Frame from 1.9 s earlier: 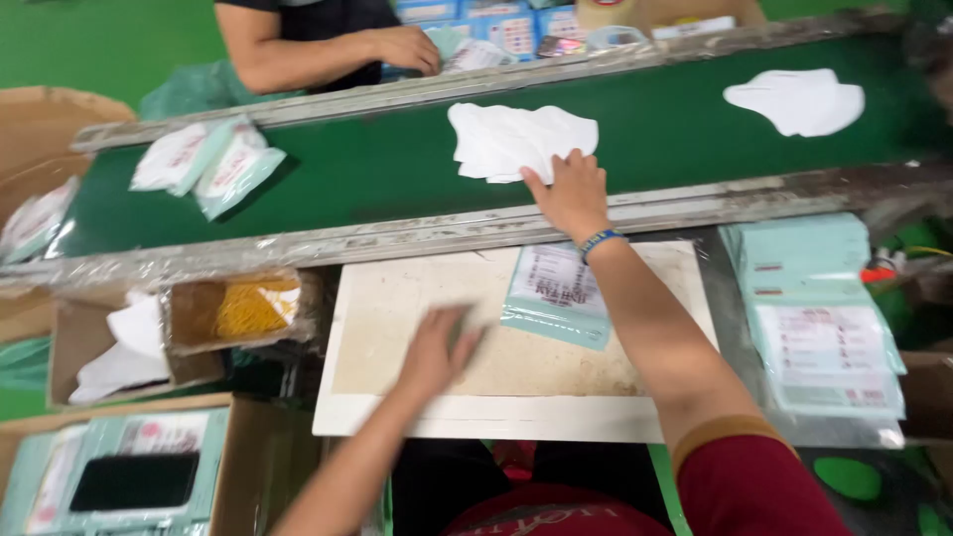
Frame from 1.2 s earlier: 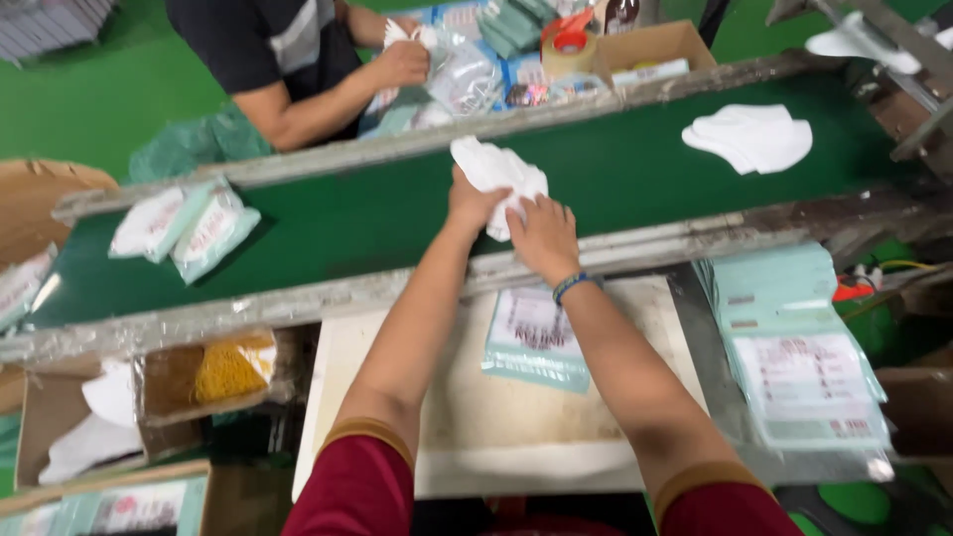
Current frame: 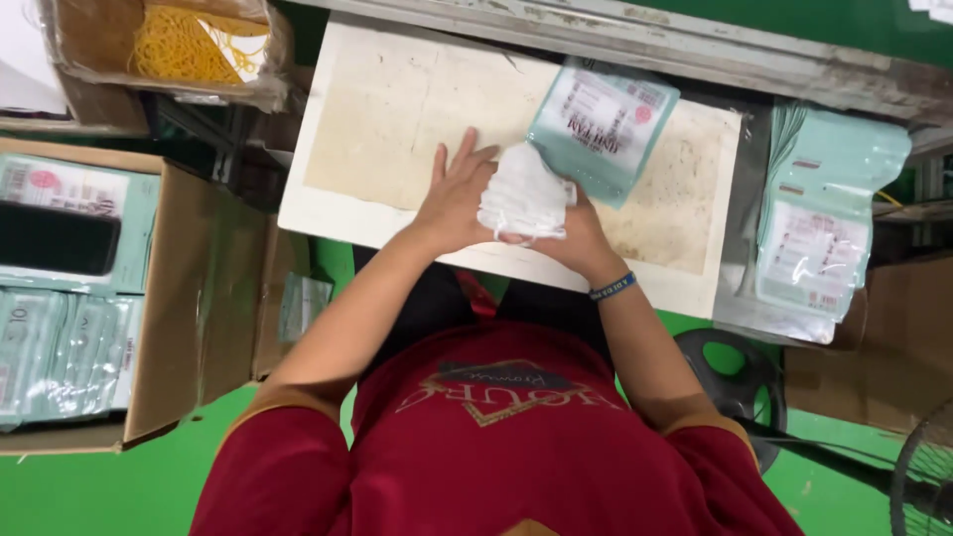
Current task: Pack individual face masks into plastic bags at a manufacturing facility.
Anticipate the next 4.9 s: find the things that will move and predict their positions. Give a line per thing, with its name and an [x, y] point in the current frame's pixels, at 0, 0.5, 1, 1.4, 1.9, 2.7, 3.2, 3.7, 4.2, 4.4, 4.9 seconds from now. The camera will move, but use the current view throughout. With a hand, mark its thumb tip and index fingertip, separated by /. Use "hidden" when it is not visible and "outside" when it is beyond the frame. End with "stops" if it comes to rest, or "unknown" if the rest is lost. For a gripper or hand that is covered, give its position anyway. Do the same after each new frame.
stack of white face masks: [526, 194] [518, 238] [547, 242] [551, 244] [531, 186] [524, 164] hidden hidden hidden hidden hidden
teal printed mask bag: [602, 127] [602, 127] [607, 124] [612, 110] [607, 191] [570, 120] [505, 340] [514, 360] [561, 331] [543, 344] [519, 382]
left hand: [511, 234]/[504, 172] [498, 268]/[499, 227] [547, 242]/[567, 172] [557, 242]/[567, 182] [523, 186]/[531, 162] [531, 191]/[532, 166] [525, 292]/[521, 283] [542, 303]/[536, 281] [548, 314]/[529, 303] [543, 312]/[519, 306] [559, 316]/[559, 274]
right hand: [511, 239]/[525, 192] [557, 229]/[546, 201] [584, 187]/[588, 180] [592, 154]/[588, 130] [612, 168]/[592, 151] [514, 221]/[518, 195] [558, 276]/[563, 266] [612, 269]/[610, 263] [651, 254]/[647, 247] [660, 262]/[653, 254] [612, 272]/[604, 255]

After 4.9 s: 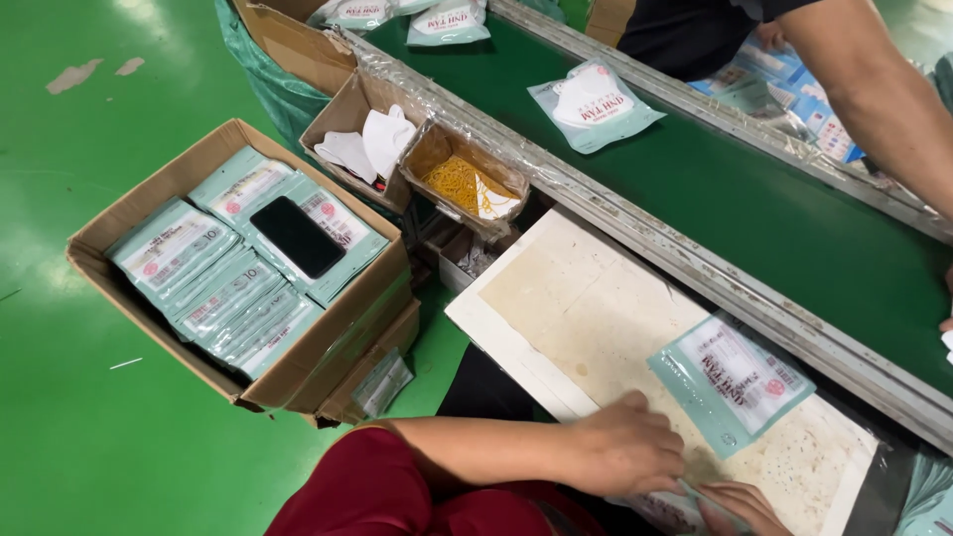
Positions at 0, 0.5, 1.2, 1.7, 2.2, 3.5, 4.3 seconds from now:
teal printed mask bag: [666, 509] [673, 513] [567, 46] stops
stack of white face masks: hidden hidden hidden hidden hidden outside [846, 250]
left hand: [668, 501]/[679, 464] [669, 514]/[651, 490] [573, 299]/[569, 263] [574, 336]/[570, 310] [574, 339]/[570, 314] [557, 341]/[558, 316] [742, 277]/[724, 247]
right hand: [707, 507]/[704, 484] [725, 516]/[728, 507] [765, 465]/[784, 458] [709, 454]/[750, 451] [714, 441]/[759, 434] [849, 410]/[937, 406] [833, 281]/[869, 277]

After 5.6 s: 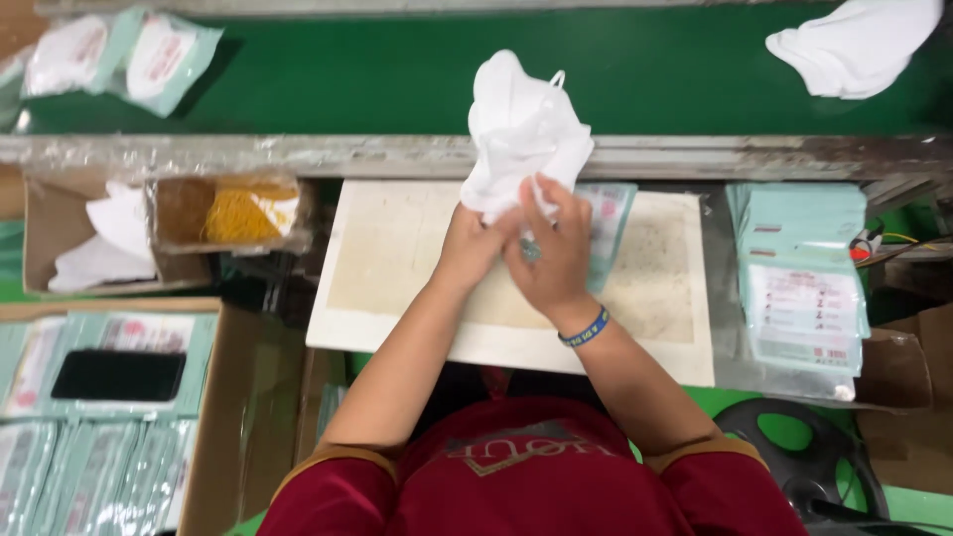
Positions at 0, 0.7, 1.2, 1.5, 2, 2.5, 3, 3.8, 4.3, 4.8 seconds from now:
stack of white face masks: [524, 137] [478, 283] [491, 327] [497, 331] [510, 340] [546, 342] [558, 345] [516, 292] [540, 335] hidden
teal printed mask bag: [599, 231] [599, 231] [599, 231] [599, 231] [599, 231] [595, 225] [586, 222] [573, 266] [537, 337] [558, 378]
left hand: [523, 206]/[514, 171] [494, 326]/[464, 253] [473, 322]/[479, 266] [496, 330]/[484, 270] [494, 383]/[492, 339] [538, 352]/[557, 279] [556, 346]/[563, 281] [513, 304]/[520, 287] [529, 369]/[543, 359] [532, 382]/[541, 365]
right hand: [515, 228]/[523, 186] [484, 335]/[501, 254] [511, 325]/[499, 275] [510, 325]/[498, 288] [523, 378]/[505, 323] [580, 283]/[585, 277] [561, 260]/[546, 240] [528, 321]/[528, 276] [515, 399]/[513, 349] [559, 385]/[561, 365]

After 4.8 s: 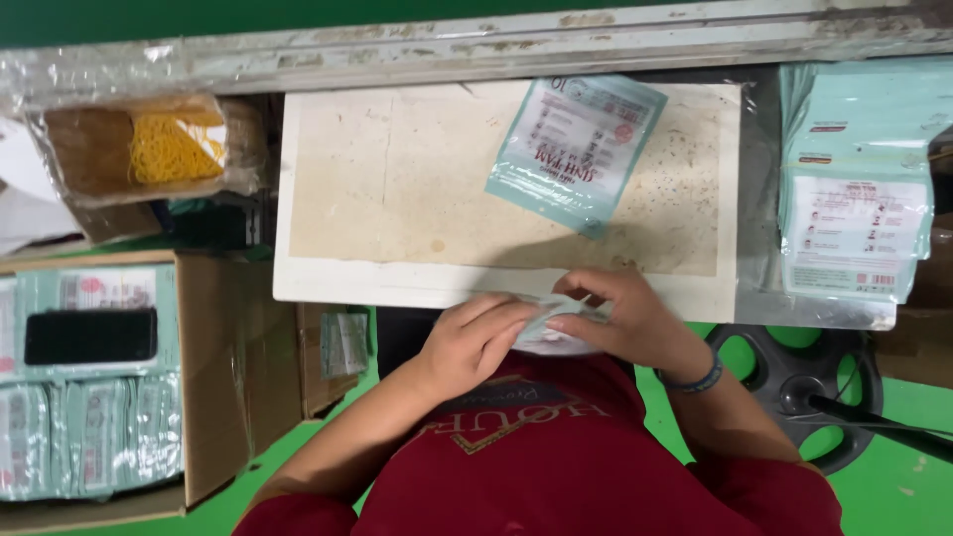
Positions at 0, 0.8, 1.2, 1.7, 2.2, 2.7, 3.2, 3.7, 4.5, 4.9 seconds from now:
teal printed mask bag: [554, 325] [548, 340] [453, 157] outside outside outside outside outside outside hidden
stack of white face masks: hidden hidden hidden hidden hidden outside outside outside outside [463, 191]
left hand: [524, 326]/[533, 307] [531, 325]/[507, 324] [362, 188]/[378, 168] [385, 186]/[363, 153] [415, 202]/[405, 178] [416, 199]/[407, 174] [406, 197]/[398, 173] [424, 173]/[408, 141] outside [455, 229]/[438, 138]
right hand: [553, 327]/[555, 302] [577, 310]/[577, 309] [693, 312]/[673, 220] [662, 321]/[630, 295] [691, 295]/[673, 307] [654, 223]/[638, 246] outside outside outside [495, 237]/[476, 168]

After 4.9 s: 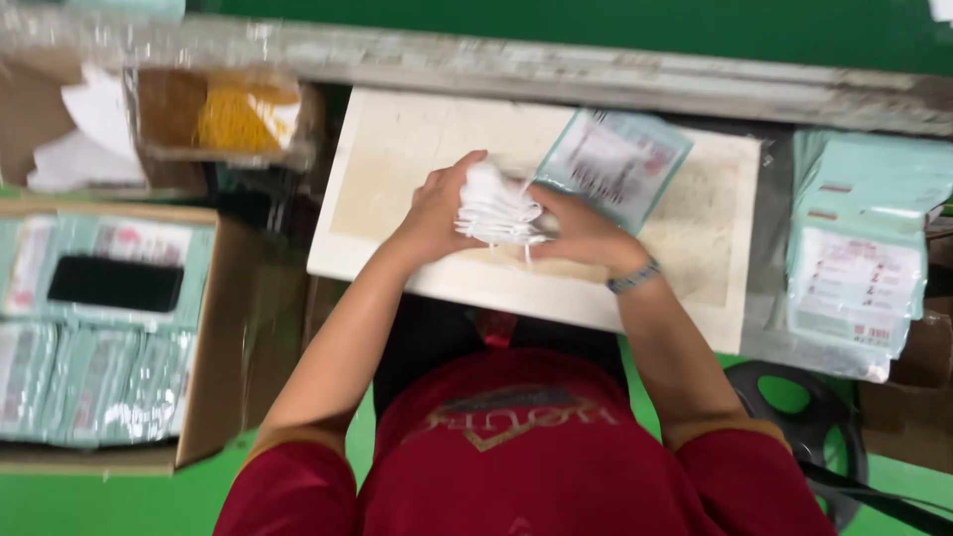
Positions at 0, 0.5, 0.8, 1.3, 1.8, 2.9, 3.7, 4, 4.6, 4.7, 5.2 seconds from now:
stack of white face masks: [497, 208] [504, 237] [524, 265] [534, 286] [566, 292] [547, 246] hidden hidden hidden hidden hidden
teal printed mask bag: [614, 164] [614, 164] [614, 164] [628, 166] [630, 164] [562, 239] [561, 335] [559, 348] outside stops
thin pile of teal bags: hidden hidden hidden hidden hidden [588, 177] [588, 177] [588, 177] [588, 177] [588, 177] [568, 187]
left hand: [486, 241]/[484, 157] [501, 269]/[496, 220] [481, 347]/[481, 237] [513, 284]/[522, 238] [563, 288]/[584, 213] [523, 268]/[538, 248] [549, 324]/[543, 317] [548, 339]/[531, 338] [347, 82]/[354, 78] [426, 159]/[423, 150] [456, 208]/[447, 180]
right hand: [522, 253]/[513, 189] [504, 270]/[510, 226] [509, 308]/[512, 267] [606, 229]/[610, 225] [607, 207]/[604, 187] [520, 300]/[522, 248] [568, 322]/[571, 313] [598, 325]/[597, 318] [682, 246]/[689, 230] [662, 241]/[687, 217] [608, 249]/[612, 226]

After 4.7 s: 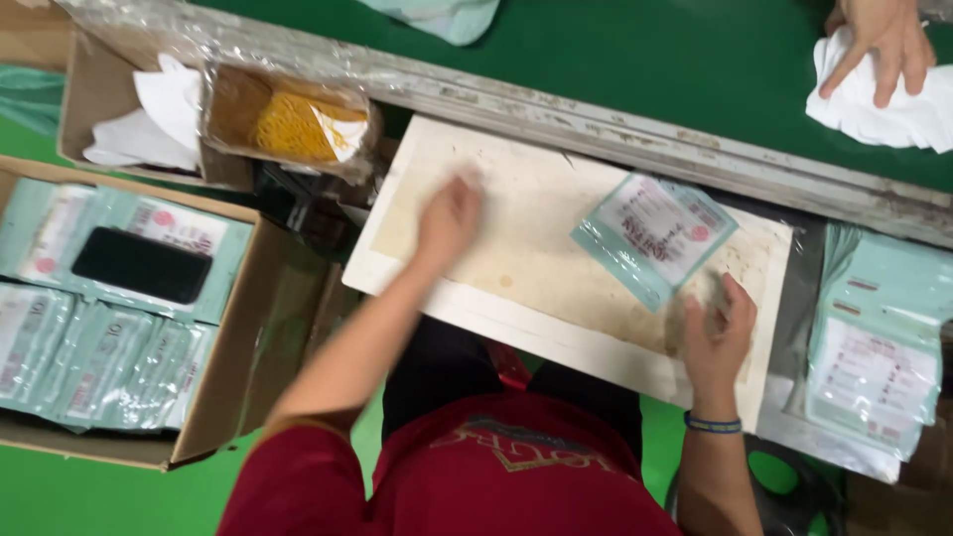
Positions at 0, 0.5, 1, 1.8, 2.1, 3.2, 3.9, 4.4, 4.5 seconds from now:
thin pile of teal bags: [654, 238] [617, 235] [622, 233] [661, 215] stops
thick stack of teal bags: [882, 345] [882, 345] [882, 345] [882, 345] [949, 290] [583, 289] [518, 296] [654, 291] [668, 276]
teal printed mask bag: hidden hidden hidden hidden hidden [542, 182] [440, 95] [327, 120] [332, 114]
left hand: [476, 188]/[472, 178] [496, 238]/[492, 210] [493, 233]/[490, 206] [506, 221]/[503, 196] [516, 215]/[513, 192] [490, 288]/[543, 286] [408, 124]/[403, 107] [279, 116]/[278, 112] [284, 100]/[276, 84]
right hand: [692, 298]/[719, 279] [636, 297]/[643, 277] [612, 308]/[641, 275] [901, 268]/outside [931, 288]/outside [624, 265]/[600, 245] [589, 315]/[575, 296] [702, 326]/[703, 286] [722, 313]/[724, 277]

